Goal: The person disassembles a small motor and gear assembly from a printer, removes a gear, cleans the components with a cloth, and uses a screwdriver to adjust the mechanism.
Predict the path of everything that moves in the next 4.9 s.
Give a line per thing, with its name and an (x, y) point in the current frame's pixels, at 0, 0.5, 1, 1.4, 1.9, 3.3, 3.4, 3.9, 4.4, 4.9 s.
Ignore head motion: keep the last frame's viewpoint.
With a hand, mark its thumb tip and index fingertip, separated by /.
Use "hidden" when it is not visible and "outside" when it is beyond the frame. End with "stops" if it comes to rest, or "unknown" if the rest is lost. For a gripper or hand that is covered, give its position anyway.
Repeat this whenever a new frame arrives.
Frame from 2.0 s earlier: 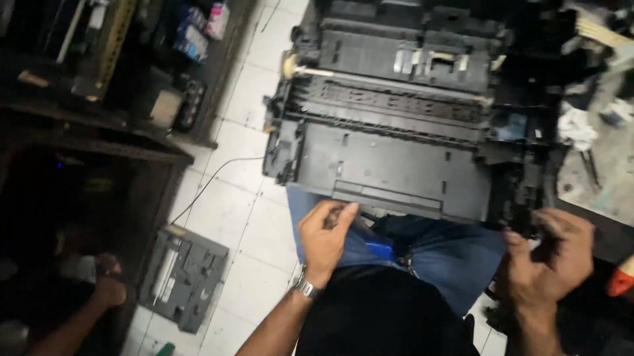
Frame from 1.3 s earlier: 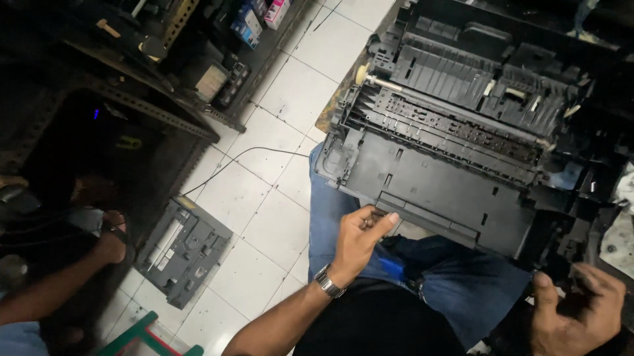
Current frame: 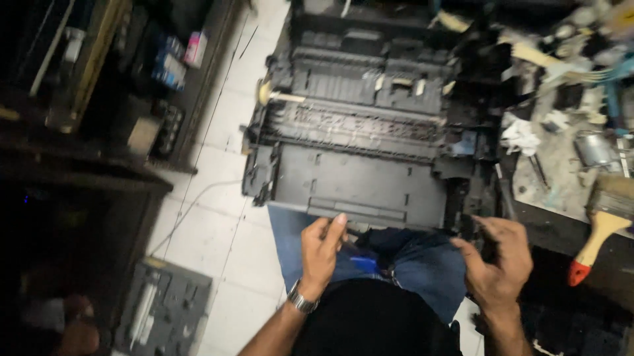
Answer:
small gear and pump assembly: hidden (595, 28) (595, 28) (586, 28) (592, 21) (467, 151) (439, 156) (388, 172) (389, 179) (397, 174)
white plastic gear: hidden hidden hidden hidden hidden (478, 175) (453, 177) (400, 187) (401, 185) (407, 183)
white gear with dark teeth: hidden hidden hidden hidden hidden (454, 161) (428, 165) (380, 180) (382, 180) (387, 176)
left hand: (342, 216)/(340, 243) (322, 211)/(329, 231) (338, 236)/(339, 242) (334, 249)/(337, 253) (337, 249)/(340, 254) (413, 203)/(399, 153) (402, 201)/(385, 146) (378, 205)/(373, 144) (385, 208)/(391, 146) (398, 199)/(390, 145)
right hand: (453, 239)/(477, 222) (429, 261)/(452, 223) (627, 45)/outside (613, 16)/(621, 20) (621, 7)/outside (505, 132)/(506, 134) (467, 138)/(468, 135) (401, 158)/(405, 160) (401, 158)/(405, 156) (422, 206)/(422, 177)

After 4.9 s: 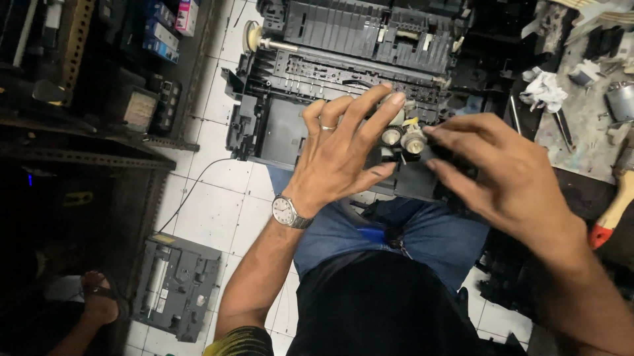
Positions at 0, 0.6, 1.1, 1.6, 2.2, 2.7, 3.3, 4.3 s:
small gear and pump assembly: (402, 133) (409, 133) (409, 135) (414, 128) (411, 134) (403, 128) (397, 121) (395, 122)
metal tweezers: (563, 127) (563, 127) (563, 127) (563, 127) (563, 127) (563, 127) (563, 127) (508, 145)
white plastic gear: (414, 143) (423, 141) (421, 145) (426, 137) (423, 149) (417, 142) (411, 135) (408, 135)
left hand: (403, 161)/(395, 99) (411, 171)/(399, 94) (413, 172)/(408, 92) (415, 164)/(407, 95) (402, 167)/(402, 129) (392, 162)/(428, 118) (389, 155)/(413, 113) (392, 135)/(408, 118)
right hand: (431, 168)/(431, 135) (428, 164)/(437, 139) (431, 169)/(432, 139) (436, 174)/(449, 144) (421, 178)/(438, 139) (511, 119)/(522, 125) (581, 121)/(598, 121) (511, 154)/(528, 154)

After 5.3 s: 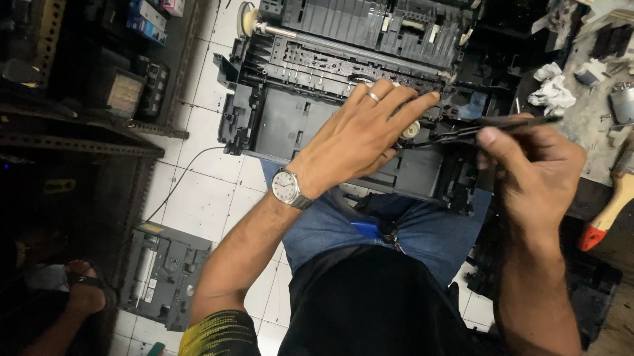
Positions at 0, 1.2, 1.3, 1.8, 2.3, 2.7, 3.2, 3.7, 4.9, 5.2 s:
metal tweezers: (495, 127) (478, 118) (477, 118) (476, 121) (483, 118) (529, 114) (440, 112) (436, 119) (625, 109) outside
white plastic gear: (410, 130) (408, 132) (409, 132) (406, 135) (410, 133) (414, 124) (412, 126) (414, 125) (524, 120) (572, 129)
left hand: (391, 153)/(432, 94) (390, 151)/(411, 118) (392, 153)/(412, 118) (391, 150)/(409, 122) (394, 153)/(417, 119) (400, 156)/(420, 101) (397, 152)/(413, 110) (396, 151)/(412, 112) (403, 159)/(411, 115) (402, 164)/(417, 113)
right hand: (483, 128)/(487, 128) (467, 121)/(480, 125) (465, 122)/(479, 123) (460, 125)/(472, 126) (461, 124)/(475, 121) (515, 113)/(515, 103) (409, 140)/(437, 127) (403, 137)/(435, 110) (543, 109)/(558, 149) (587, 117)/(589, 156)

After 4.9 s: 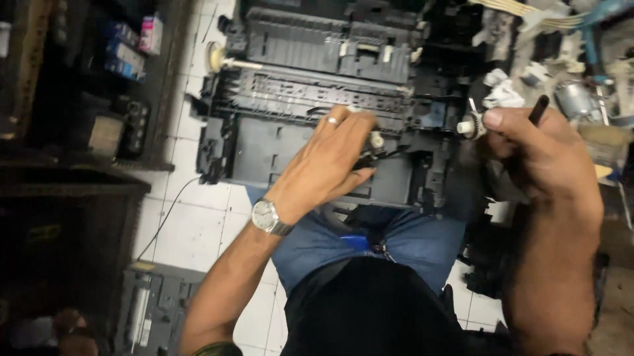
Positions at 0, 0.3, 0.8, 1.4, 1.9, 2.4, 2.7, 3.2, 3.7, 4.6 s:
small gear and pump assembly: (371, 141) (372, 142) (374, 139) (373, 140) (366, 141) (363, 141) (361, 142) (369, 134) (349, 134) (349, 137)
metal tweezers: (537, 112) (568, 120) hidden hidden hidden (433, 152) (395, 146) (393, 144) (401, 133) (386, 111)
white plastic gear: (470, 126) (511, 130) (549, 123) (528, 124) (508, 119) stops
white gear with dark teeth: hidden hidden (366, 140) (366, 140) (358, 143) (356, 144) (354, 143) (351, 142) (348, 141) (346, 143)
left hand: (373, 171)/(373, 130) (373, 176)/(378, 128) (381, 174)/(380, 121) (375, 159)/(381, 126) (348, 158)/(374, 122) (351, 157)/(374, 122) (346, 159)/(370, 120) (351, 152)/(377, 125) (347, 182)/(309, 115) (346, 175)/(327, 98)
right hand: (489, 113)/(508, 148) (528, 117)/(537, 151) (538, 132)/(548, 120) (517, 141)/(534, 114) (521, 129)/(540, 111) (419, 168)/(422, 149) (381, 157)/(388, 140) (382, 151)/(385, 137) (391, 141)/(389, 128) (354, 128)/(363, 125)

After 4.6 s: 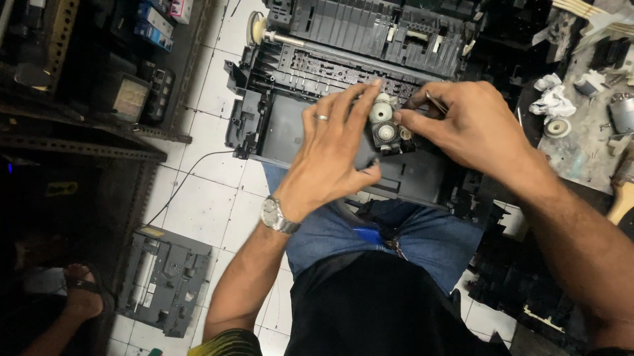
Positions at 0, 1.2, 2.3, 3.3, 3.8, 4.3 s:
small gear and pump assembly: (389, 127) (406, 132) (413, 145) (409, 143) stops
metal tweezers: (434, 103) (439, 101) (479, 126) (492, 135) hidden hidden
small white plastic lever: (405, 133) hidden (424, 151) (424, 155) (431, 161) (570, 145)
white gear with dark teeth: (385, 133) (400, 138) (407, 145) (404, 141) stops
left hand: (379, 166)/(374, 83) (370, 144)/(407, 90) (398, 123)/(428, 103) (388, 117)/(428, 93) (378, 127)/(426, 93) (370, 125)/(421, 94)
right hand: (397, 118)/(405, 115) (404, 125)/(415, 126) (430, 138)/(438, 145) (440, 141)/(440, 142) (451, 154)/(447, 145) outside

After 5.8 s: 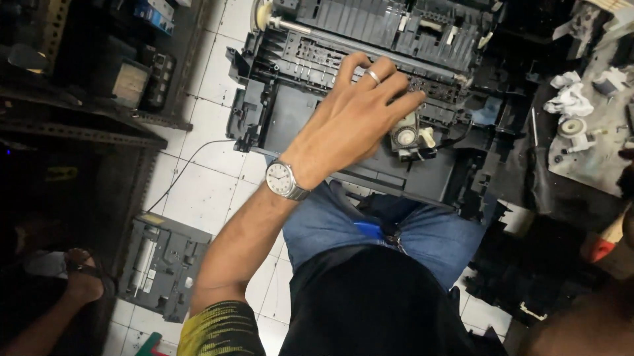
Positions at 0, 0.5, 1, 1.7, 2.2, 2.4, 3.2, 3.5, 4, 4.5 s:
small gear and pump assembly: (410, 135) (419, 138) (414, 137) (414, 134) (414, 131) (413, 130) (427, 124) (423, 126) stops
metal tweezers: hidden (466, 171) (433, 140) (429, 135) (441, 129) (457, 123) outside outside hidden hidden
white gear with dark teeth: (406, 136) (415, 140) (415, 138) (416, 135) (422, 132) (432, 129) outside outside (594, 153) hidden
left hand: (386, 107)/(418, 92) (394, 121)/(417, 98) (402, 107)/(415, 100) (402, 104)/(419, 93) (392, 104)/(414, 89) (389, 110)/(412, 89) (395, 118)/(430, 82) (388, 119)/(426, 84) (390, 122)/(427, 85) (393, 111)/(424, 84)

